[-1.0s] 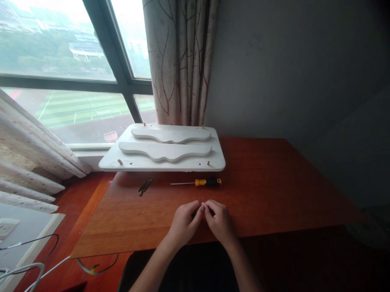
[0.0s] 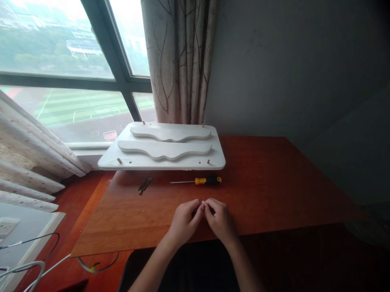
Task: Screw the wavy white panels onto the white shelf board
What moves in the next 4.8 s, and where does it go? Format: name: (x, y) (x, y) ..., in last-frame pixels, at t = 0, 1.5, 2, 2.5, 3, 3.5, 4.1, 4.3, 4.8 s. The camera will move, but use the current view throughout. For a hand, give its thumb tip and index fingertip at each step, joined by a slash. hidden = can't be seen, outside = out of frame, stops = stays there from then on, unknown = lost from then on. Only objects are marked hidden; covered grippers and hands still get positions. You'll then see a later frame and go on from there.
white shelf board: (166, 147) hidden (198, 153) stops
wavy white panel: (171, 133) hidden (197, 138) (202, 140) stops
wavy white panel: (165, 149) hidden (198, 156) (202, 156) stops
yellow and black screwdriver: (200, 181) (200, 181) (200, 181) (200, 181) (200, 181) (201, 186) (234, 189) (236, 195) (235, 194)
bunch of dark screws: (144, 186) (144, 186) (144, 186) (144, 186) (151, 187) (173, 192) (200, 196) (198, 199) (198, 199)

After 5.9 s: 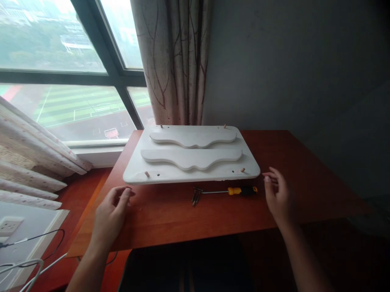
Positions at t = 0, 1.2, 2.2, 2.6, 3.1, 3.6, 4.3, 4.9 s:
wavy white panel: (193, 138) (193, 138) (193, 138) (193, 138) (193, 138) (181, 133) (182, 117) (185, 115)
right hand: (265, 179)/(266, 167) (238, 194)/(229, 190) (240, 196)/(232, 191) (246, 191)/(237, 181) (228, 141)/(225, 134) (228, 141)/(226, 134) (230, 123)/(228, 120) (224, 117)/(225, 117)

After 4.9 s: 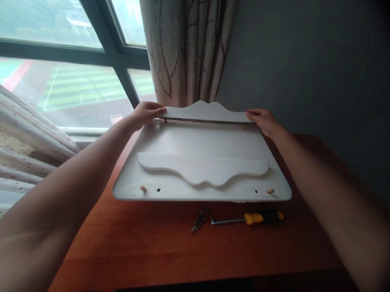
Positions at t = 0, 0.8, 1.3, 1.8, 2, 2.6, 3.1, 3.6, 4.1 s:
wavy white panel: (205, 114) (205, 115) (204, 117) (205, 118) (205, 117) (208, 106) (205, 117) stops
left hand: (168, 112)/(167, 112) (166, 114)/(165, 111) (165, 115)/(162, 109) (164, 116)/(162, 111) (164, 116)/(162, 111) (164, 110)/(161, 104) (164, 117)/(162, 112) (164, 120)/(162, 115) (163, 120)/(162, 115)
right hand: (244, 114)/(244, 114) (245, 118)/(245, 115) (245, 122)/(245, 118) (245, 125)/(243, 122) (245, 125)/(244, 122) (251, 111)/(250, 107) (245, 121)/(245, 117) (246, 124)/(243, 121) (245, 129)/(243, 118)

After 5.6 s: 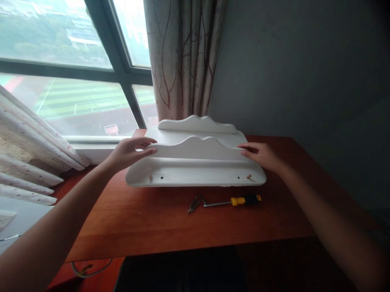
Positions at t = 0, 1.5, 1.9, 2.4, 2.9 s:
wavy white panel: (198, 149) (202, 168) (202, 171) stops
left hand: (156, 152)/(156, 145) (151, 169)/(149, 161) (149, 175)/(147, 167) (150, 177)/(147, 168) (151, 177)/(148, 170)
right hand: (241, 152)/(236, 148) (251, 170)/(247, 165) (252, 175)/(247, 170) stops

